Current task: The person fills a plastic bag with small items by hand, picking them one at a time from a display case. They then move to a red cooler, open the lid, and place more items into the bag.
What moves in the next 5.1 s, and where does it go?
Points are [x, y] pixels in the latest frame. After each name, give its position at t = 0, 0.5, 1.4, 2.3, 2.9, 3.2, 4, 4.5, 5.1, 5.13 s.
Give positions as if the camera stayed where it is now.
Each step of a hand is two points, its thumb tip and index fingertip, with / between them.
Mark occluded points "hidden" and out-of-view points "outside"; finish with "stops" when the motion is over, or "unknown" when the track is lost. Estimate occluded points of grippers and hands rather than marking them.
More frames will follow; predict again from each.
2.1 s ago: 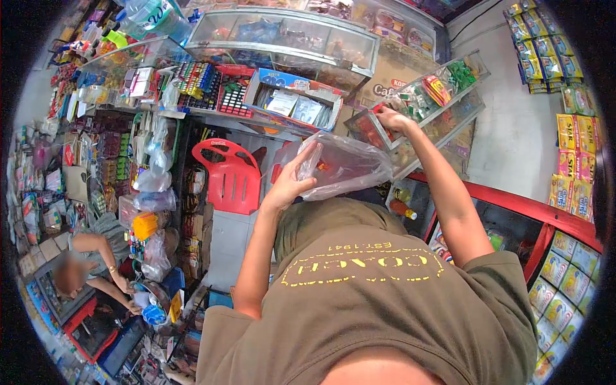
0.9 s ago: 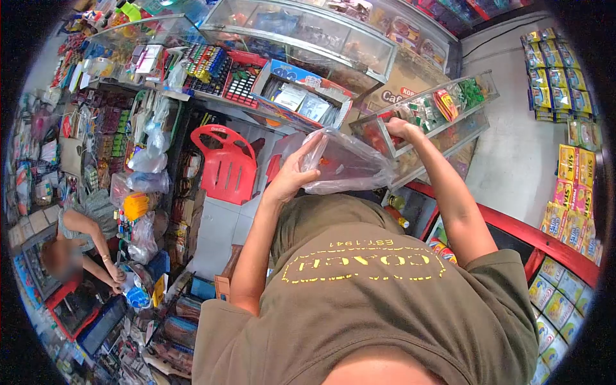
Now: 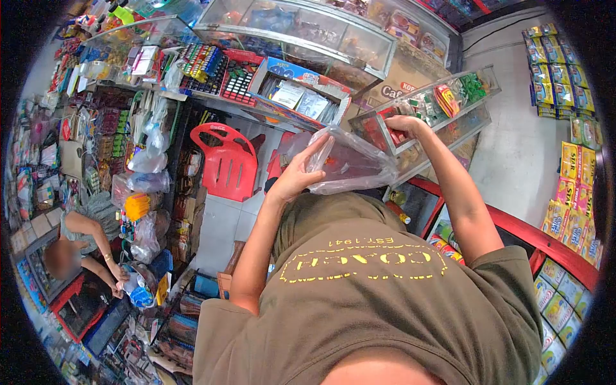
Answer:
clear plastic bag: [349, 162] [351, 158] [350, 161] [347, 165] [347, 162] [357, 164] [373, 170] [368, 174] stops
handful of small red packets: hidden hidden [401, 132] [402, 132] [395, 128] [423, 122] [349, 161] hidden hidden hidden
left hand: [322, 178]/[327, 135] [326, 173]/[330, 130] [322, 178]/[330, 138] [318, 183]/[325, 142] [321, 178]/[325, 140] [327, 179]/[336, 138] [341, 189]/[344, 137] [334, 193]/[342, 143] [336, 195]/[342, 148] [336, 195]/[341, 148]
right hand: [378, 127]/[379, 137] [381, 129]/[378, 136] [392, 144]/[380, 133] [393, 148]/[381, 145] [395, 137]/[386, 121] [414, 127]/[408, 111] [363, 173]/[360, 156] [379, 114]/[385, 111] [371, 119]/[383, 105] [371, 118]/[381, 106]

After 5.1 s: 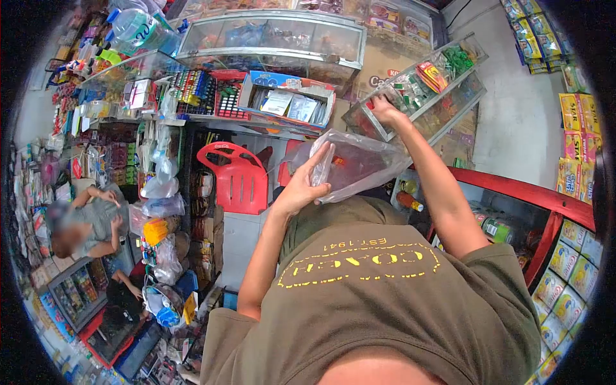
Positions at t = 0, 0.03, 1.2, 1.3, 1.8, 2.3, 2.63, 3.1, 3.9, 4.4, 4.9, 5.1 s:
clear plastic bag: [358, 166] [357, 165] [354, 160] [355, 159] [358, 159] [359, 155] [367, 153] [374, 153] [365, 153] [367, 148] [365, 151] [357, 157]
handful of small red and orange packets: hidden hidden hidden hidden hidden hidden [384, 123] [384, 122] [390, 118] [389, 112] [396, 115] [349, 148]
left hand: [328, 188]/[327, 142] [328, 189]/[327, 143] [324, 181]/[324, 138] [326, 179]/[328, 136] [327, 178]/[330, 135] [336, 172]/[334, 127] [340, 165]/[339, 119] [346, 155]/[344, 112] [332, 148]/[334, 109] [330, 152]/[333, 113] [330, 157]/[330, 117] [329, 161]/[329, 117]
right hand: [360, 111]/[371, 95] [360, 110]/[369, 96] [358, 109]/[361, 117] [357, 109]/[359, 117] [361, 111]/[364, 121] [361, 115]/[364, 122] [362, 114]/[365, 122] [364, 111]/[366, 122] [371, 111]/[379, 114] [379, 107]/[382, 106] [391, 110]/[384, 102] [342, 146]/[335, 136]

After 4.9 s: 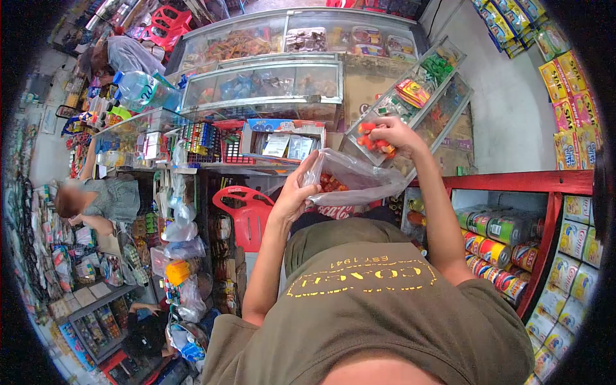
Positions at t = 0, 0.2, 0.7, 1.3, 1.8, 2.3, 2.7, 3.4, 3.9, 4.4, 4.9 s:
clear plastic bag: [352, 179] [345, 186] [343, 187] [334, 208] [345, 213] [353, 204] [365, 197] [372, 188] [372, 195] [372, 200] [357, 208]
pink and yellow Star twin pack sachet: [412, 92] [412, 92] [412, 92] [412, 92] [412, 92] [412, 92] [412, 92] [412, 92] [418, 79] [432, 88] [312, 136]
handful of small red and orange packets: [375, 141] [338, 179] [326, 186] hidden hidden hidden hidden hidden hidden hidden hidden
left hand: [320, 190]/[317, 153] [319, 193]/[316, 154] [314, 212]/[310, 174] [316, 244]/[321, 216] [315, 237]/[322, 208] [321, 223]/[324, 194] [332, 209]/[337, 180] [335, 202]/[336, 170] [334, 209]/[335, 178] [333, 212]/[337, 182] [336, 223]/[336, 193]
right hand: [371, 136]/[364, 130] [332, 178]/[326, 170] [338, 199]/[328, 194] [340, 193]/[333, 200] [369, 218]/[368, 215] [386, 223]/[386, 222] [391, 209]/[397, 208] [419, 106]/[426, 85] [434, 86]/[437, 84] [460, 91]/[455, 89] [311, 143]/[308, 143]

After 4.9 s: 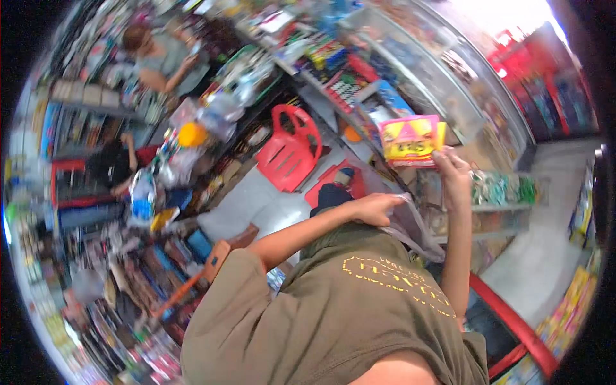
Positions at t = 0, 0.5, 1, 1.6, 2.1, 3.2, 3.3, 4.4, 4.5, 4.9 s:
clear plastic bag: [409, 226] [368, 214] [401, 214] [430, 230] [428, 231] [435, 226] [435, 226] [426, 222] [429, 224] [430, 225]
pink and yellow Star twin pack sachet: [411, 141] [275, 160] [294, 151] stops
handful of small green and white packets: hidden hidden hidden [479, 181] [479, 182] [485, 186] [488, 187] [429, 205] hidden hidden
left hand: [386, 222]/[404, 201] [368, 224]/[380, 200] [380, 218]/[398, 203] [403, 210]/[426, 195] [402, 217]/[423, 205] [413, 206]/[432, 191] [413, 204]/[432, 189] [411, 205]/[427, 181] stops
right hand: [438, 153]/[432, 150] [308, 162]/[311, 169] [484, 193]/[477, 184] [480, 187]/[488, 178] [474, 189]/[486, 177] [480, 194]/[484, 183] [484, 192]/[489, 182] [422, 219]/[421, 206] [435, 220]/[432, 213] [480, 179]/[485, 185]

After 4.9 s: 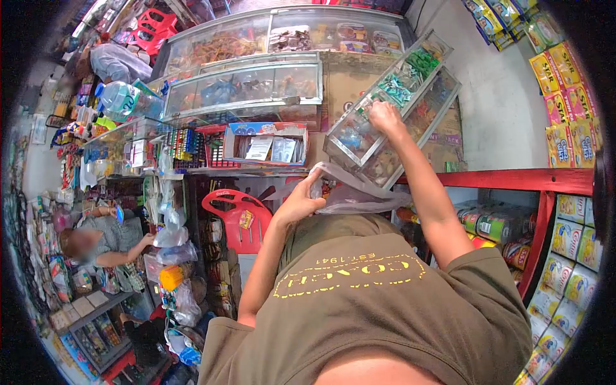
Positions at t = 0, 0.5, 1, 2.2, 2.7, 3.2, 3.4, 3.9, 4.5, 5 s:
clear plastic bag: [354, 193] [356, 195] [355, 197] [350, 205] [350, 208] [352, 206] [355, 204] [354, 199] stops
handful of small green, white and red packets: hidden hidden hidden [372, 113] [371, 112] [378, 121] [377, 120] [377, 115] [378, 113] [385, 107]
left hand: [322, 201]/[321, 167] [323, 203]/[321, 169] [322, 207]/[321, 174] [318, 217]/[317, 184] [321, 221]/[321, 187] [321, 218]/[321, 185] [323, 216]/[325, 182] [320, 209]/[322, 175] stops
right hand: [366, 106]/[377, 103] [360, 116]/[376, 107] [360, 112]/[366, 98] [357, 109]/[362, 111] [360, 105]/[363, 109] [356, 113]/[359, 108] [352, 118]/[363, 102] [359, 109]/[364, 109] [360, 109]/[364, 104] [373, 104]/[376, 94]

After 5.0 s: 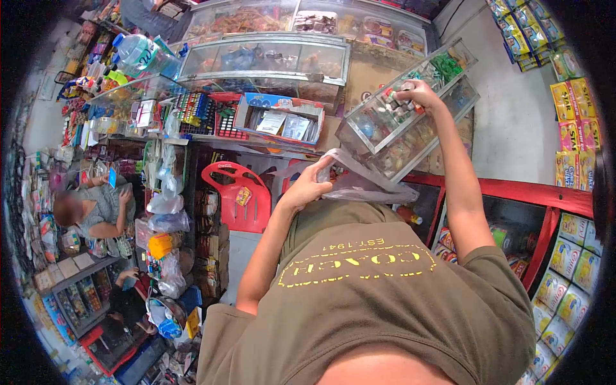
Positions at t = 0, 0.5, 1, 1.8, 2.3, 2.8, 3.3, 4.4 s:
clear plastic bag: [363, 180] [359, 184] [351, 190] [354, 192] [361, 188] [359, 188] [356, 188] [363, 178]
handful of small green, white and red packets: [406, 100] [375, 165] [375, 176] [346, 182] hidden hidden hidden hidden
left hand: [328, 186]/[334, 157] [331, 186]/[336, 147] [326, 190]/[321, 140] [325, 196]/[323, 146] [328, 206]/[330, 156] [327, 215]/[328, 169] [326, 215]/[328, 169] [326, 202]/[330, 157]
right hand: [395, 95]/[399, 87] [366, 159]/[370, 156] [359, 176]/[359, 170] [343, 188]/[339, 172] [371, 181]/[365, 180] [383, 97]/[390, 94] stops

